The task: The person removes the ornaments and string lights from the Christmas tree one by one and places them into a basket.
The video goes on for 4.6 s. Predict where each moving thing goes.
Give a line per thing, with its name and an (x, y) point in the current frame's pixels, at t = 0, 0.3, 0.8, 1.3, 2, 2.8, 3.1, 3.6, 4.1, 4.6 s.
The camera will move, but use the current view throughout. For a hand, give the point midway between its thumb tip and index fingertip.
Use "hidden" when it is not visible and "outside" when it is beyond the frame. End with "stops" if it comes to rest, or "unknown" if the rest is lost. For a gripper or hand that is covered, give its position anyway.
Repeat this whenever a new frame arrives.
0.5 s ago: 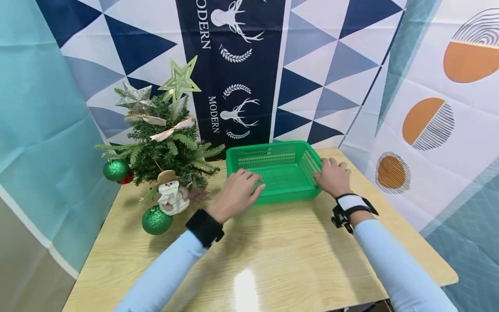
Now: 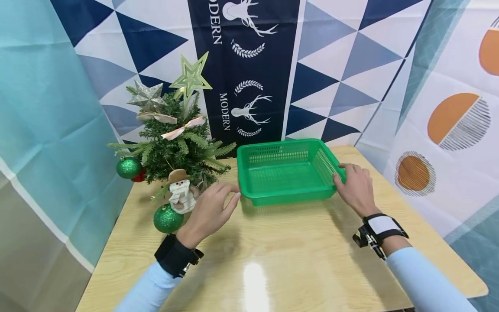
snowman ornament with brown hat: (182, 192) (182, 192) (182, 192) (182, 193) (178, 189) (189, 184) (196, 186) (215, 182) (232, 183) (246, 182)
left hand: (247, 195) (230, 198) (176, 181) (174, 166) (173, 160) (185, 158) (195, 162) (219, 159) (236, 160) (249, 158)
right hand: (346, 170) (350, 173) (355, 177) (354, 179) stops

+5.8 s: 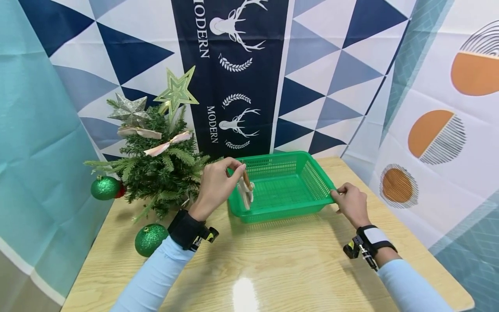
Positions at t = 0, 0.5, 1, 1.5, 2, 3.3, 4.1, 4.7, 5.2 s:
snowman ornament with brown hat: (246, 190) (247, 189) (247, 187) (252, 189) (255, 191) (264, 198) (267, 203) stops
left hand: (252, 167) (255, 164) (256, 164) (259, 165) (264, 170) (273, 185) (245, 195) (131, 219) (155, 219)

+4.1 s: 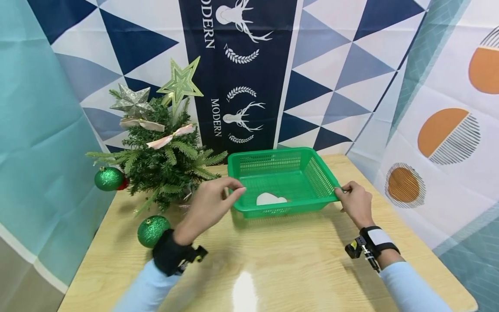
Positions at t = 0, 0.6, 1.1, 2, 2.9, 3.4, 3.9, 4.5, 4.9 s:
green glitter ball ornament: (154, 231) (154, 231) (156, 229) (141, 227) (151, 237) (166, 237) (183, 230) (206, 222) (218, 214)
left hand: (249, 192) (133, 212) (157, 213) (133, 206) (145, 217) (163, 214) (184, 206) (208, 198) (221, 192)

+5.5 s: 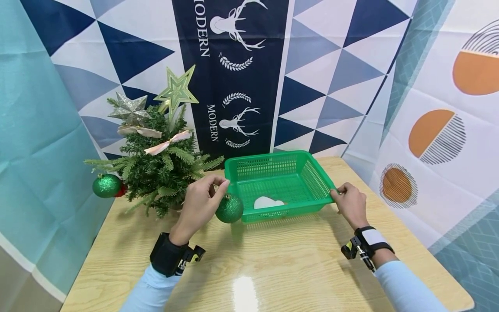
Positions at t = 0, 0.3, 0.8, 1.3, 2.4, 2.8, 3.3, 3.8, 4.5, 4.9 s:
green glitter ball ornament: (229, 208) (234, 203) (240, 199) (245, 195) (251, 196) (252, 198) (255, 199) (272, 199) (283, 197) (283, 175)
left hand: (236, 183) (241, 178) (247, 173) (251, 171) (258, 173) (260, 176) (265, 180) (281, 179) (297, 185) (283, 191)

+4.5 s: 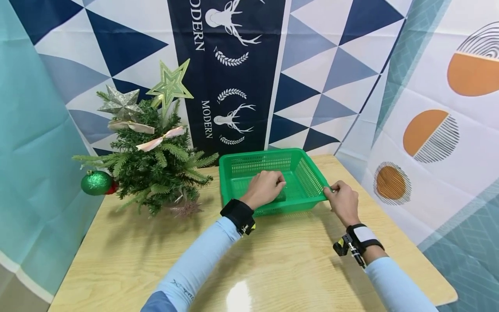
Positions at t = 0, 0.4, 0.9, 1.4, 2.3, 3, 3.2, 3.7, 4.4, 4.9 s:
green glitter ball ornament: (279, 195) (281, 174) stops
pink glitter star ornament: (185, 209) (185, 209) (185, 209) (185, 209) (188, 202) (196, 204) (196, 209) (209, 209) (229, 196) (238, 189)
left hand: (293, 183) (278, 189) (191, 194) (190, 195) (187, 183) (195, 178) (199, 178) (213, 175) (233, 166) (241, 162)

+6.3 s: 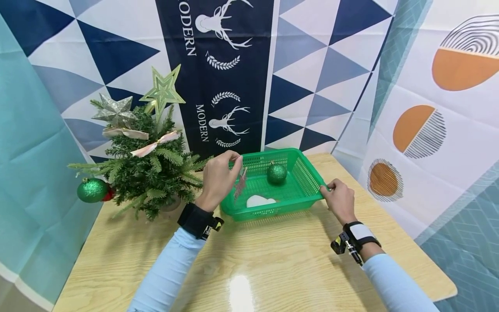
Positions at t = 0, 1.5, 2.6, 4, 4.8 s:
pink glitter star ornament: (241, 184) (281, 191) (289, 197) stops
left hand: (249, 157) (294, 166) (285, 184) (156, 148) (154, 145)

